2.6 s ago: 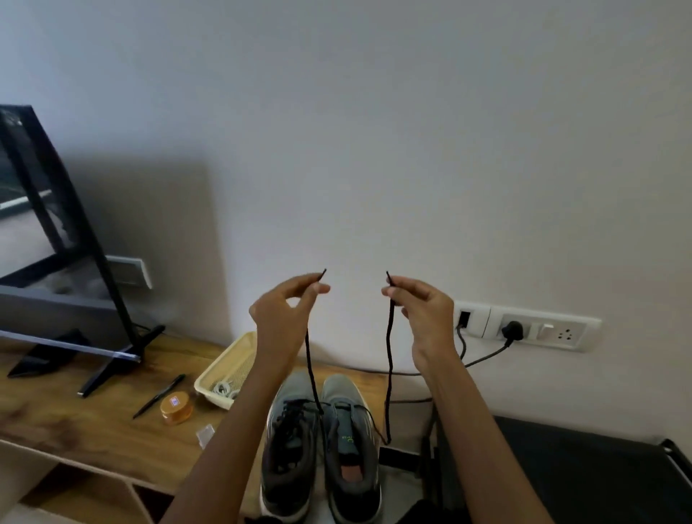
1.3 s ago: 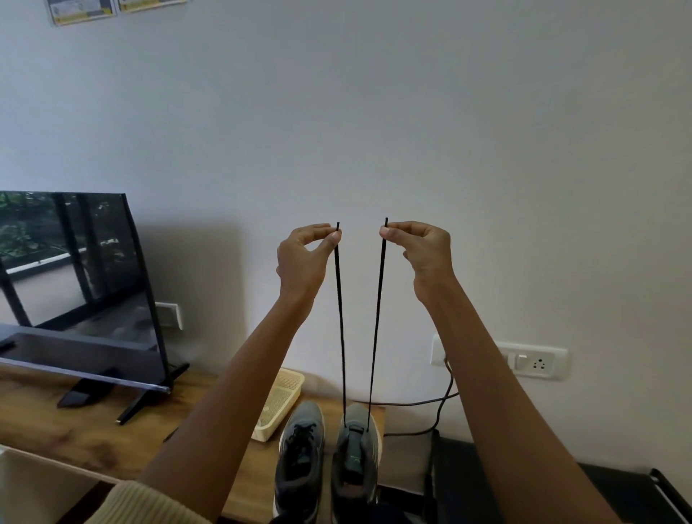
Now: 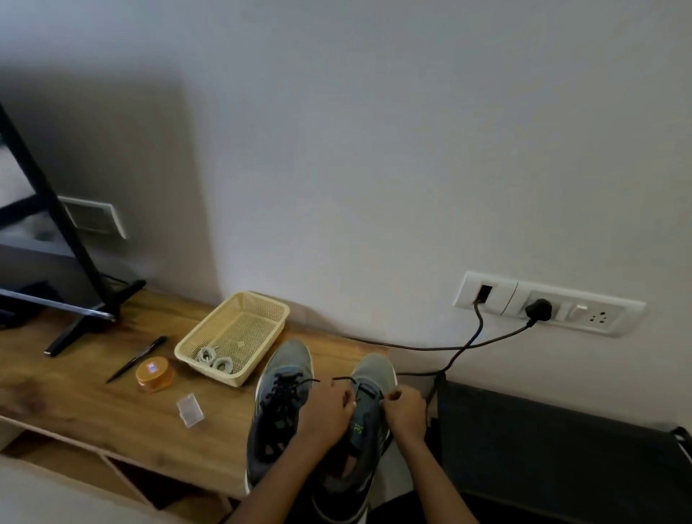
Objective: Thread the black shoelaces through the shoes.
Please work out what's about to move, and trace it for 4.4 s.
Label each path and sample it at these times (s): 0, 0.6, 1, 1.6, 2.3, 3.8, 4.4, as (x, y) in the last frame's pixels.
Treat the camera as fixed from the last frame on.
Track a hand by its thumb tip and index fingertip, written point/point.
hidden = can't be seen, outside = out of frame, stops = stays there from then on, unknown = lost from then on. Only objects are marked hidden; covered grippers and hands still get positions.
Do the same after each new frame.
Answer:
black shoelace: (365, 388) (347, 387) (349, 390) (354, 389) (457, 338) (355, 386) (344, 386)
left hand: (355, 395)/(351, 397) (340, 393)/(334, 386) (335, 393)/(331, 386) (337, 390)/(331, 385) (370, 138)/(381, 143) (321, 374)/(328, 367) (346, 397)/(336, 397)
right hand: (388, 402)/(385, 405) (371, 382)/(359, 386) (369, 386)/(357, 385) (374, 383)/(359, 381) (479, 149)/(492, 138) (358, 370)/(355, 370) (350, 387)/(350, 385)

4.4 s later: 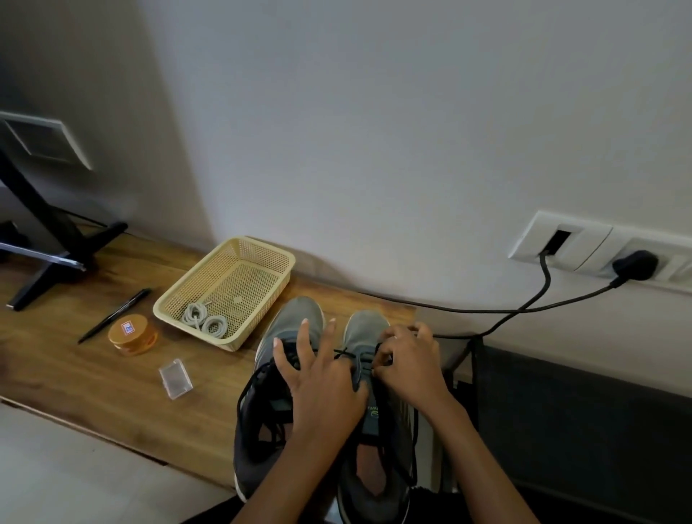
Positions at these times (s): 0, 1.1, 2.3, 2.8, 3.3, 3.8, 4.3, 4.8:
black shoelace: (363, 358) (356, 360) (354, 365) (358, 363) (372, 358) (366, 360) (325, 354) (360, 361)
left hand: (367, 373)/(354, 371) (362, 374)/(356, 373) (358, 363)/(353, 371) (350, 362)/(345, 354) (340, 351)/(339, 354) (335, 350)/(334, 352) (251, 313)/(252, 315) (341, 354)/(345, 340)
right hand: (371, 358)/(371, 356) (361, 368)/(361, 372) (355, 367)/(355, 367) (361, 359)/(363, 358) (380, 366)/(392, 358) (364, 372)/(392, 372) (368, 373)/(393, 375) (364, 357)/(392, 369)

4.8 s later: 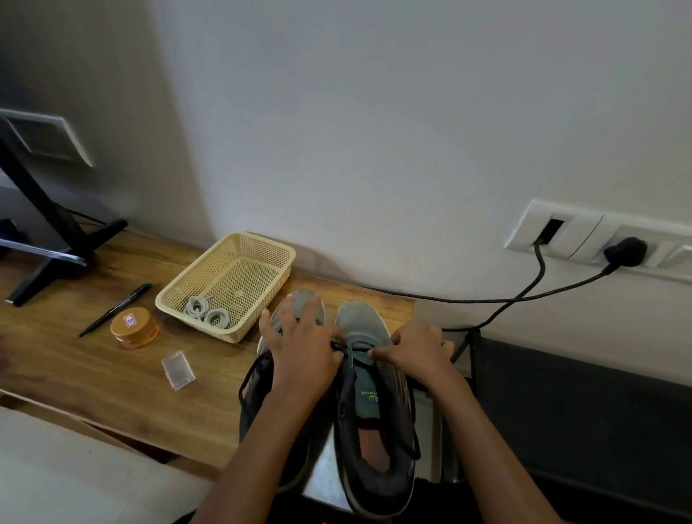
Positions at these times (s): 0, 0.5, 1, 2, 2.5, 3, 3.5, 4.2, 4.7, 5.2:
black shoelace: (362, 348) (340, 349) (371, 368) (358, 348) (361, 342) (337, 342) (359, 346) (339, 342) (341, 329) (317, 281)
left hand: (344, 341)/(346, 328) (274, 304)/(280, 306) (344, 335)/(349, 329) (333, 336)/(334, 341) (345, 345)/(345, 334) (285, 313)/(287, 307) (334, 335)/(335, 338) (315, 309)/(311, 313) (335, 301)/(336, 317) (277, 231)/(305, 236)
right hand: (366, 344)/(393, 356) (375, 355)/(394, 356) (398, 351)/(410, 357) (371, 345)/(386, 347) (374, 344)/(389, 345) (373, 350)/(387, 349) (369, 353)/(385, 348) (375, 320)/(387, 339) (347, 306)/(337, 320) (340, 320)/(339, 325)

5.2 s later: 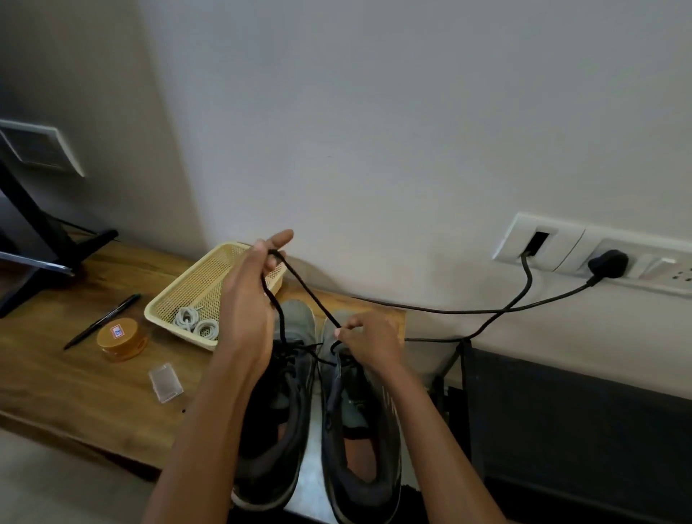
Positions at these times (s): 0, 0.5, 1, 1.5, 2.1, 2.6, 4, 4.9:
black shoelace: (308, 292) (334, 287) (320, 309) (339, 339) (328, 323) (362, 337) (362, 348) (369, 348)
left hand: (268, 242)/(296, 247) (276, 257)/(302, 261) (246, 240)/(266, 259) (329, 296)/(334, 315) (321, 277)/(324, 268) (347, 344)/(346, 347) (355, 358)/(354, 366) (343, 365)/(355, 360)
right hand: (331, 331)/(330, 336) (358, 301)/(356, 307) (363, 313)/(359, 307) (326, 305)/(331, 304) (324, 310)/(330, 311) (378, 355)/(374, 361) (366, 363)/(367, 374) (378, 357)/(379, 362)

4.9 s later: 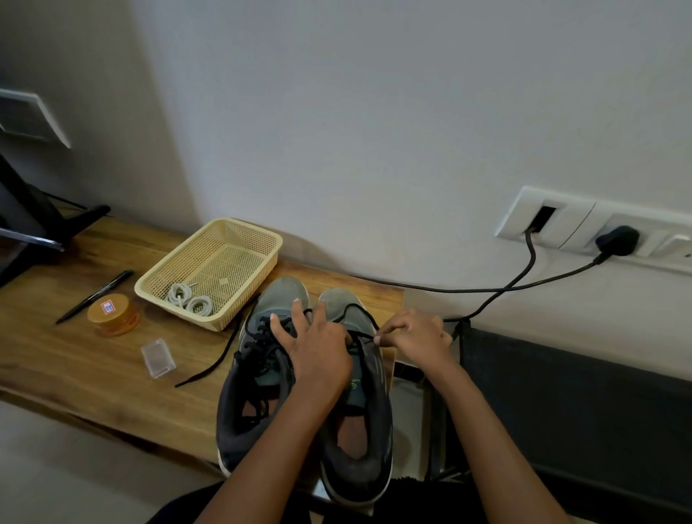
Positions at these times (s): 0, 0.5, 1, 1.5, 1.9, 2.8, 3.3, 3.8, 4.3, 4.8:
black shoelace: (363, 326) (373, 338) (356, 321) (376, 333) (358, 328) (358, 329) (371, 342) (351, 334) (370, 341) (351, 335)
left hand: (336, 342)/(350, 338) (344, 343)/(351, 331) (335, 343)/(315, 331) (333, 343)/(316, 335) (332, 341)/(319, 336) (336, 338)/(320, 332) (331, 337)/(320, 338) (329, 337)/(324, 346) (320, 330)/(313, 334) (322, 332)/(323, 339)
right hand: (372, 335)/(373, 340) (420, 326)/(421, 320) (363, 335)/(362, 334) (424, 325)/(418, 320) (362, 336)/(365, 335) (370, 343)/(363, 335) (422, 341)/(428, 344) (366, 337)/(366, 337) (423, 343)/(423, 347) (372, 335)/(360, 335)

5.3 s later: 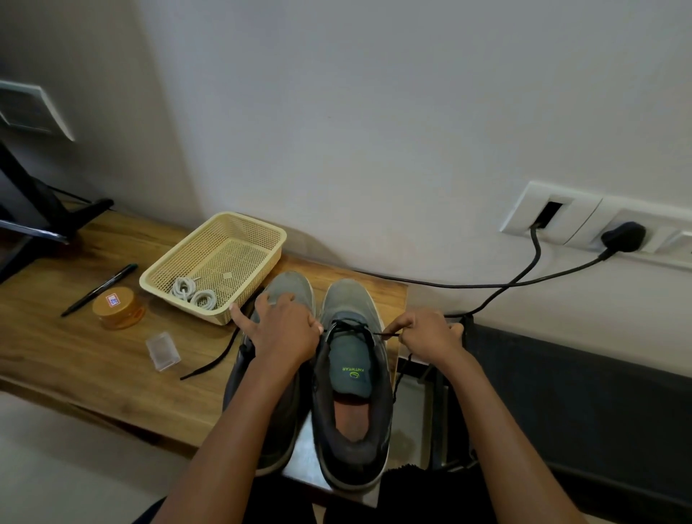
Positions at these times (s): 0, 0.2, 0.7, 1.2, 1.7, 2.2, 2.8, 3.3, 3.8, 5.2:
black shoelace: (368, 332) (367, 332) (356, 328) (381, 324) (402, 287) (573, 159) (453, 277) (404, 282) (385, 327) (343, 333)
left hand: (319, 320)/(318, 325) (317, 320)/(316, 325) (320, 321)/(318, 329) (351, 303)/(352, 303) (431, 236)/(441, 239) (532, 195)/(539, 221) (462, 243)/(468, 181) (412, 213)/(415, 211) (397, 266)/(395, 260) (326, 343)/(330, 344)
right hand: (409, 333)/(378, 332) (402, 340)/(377, 340) (372, 333)/(360, 333) (378, 315)/(374, 319) (411, 238)/(408, 231) (587, 169)/(628, 131) (486, 196)/(449, 198) (427, 220)/(423, 213) (389, 257)/(389, 257) (354, 331)/(352, 331)

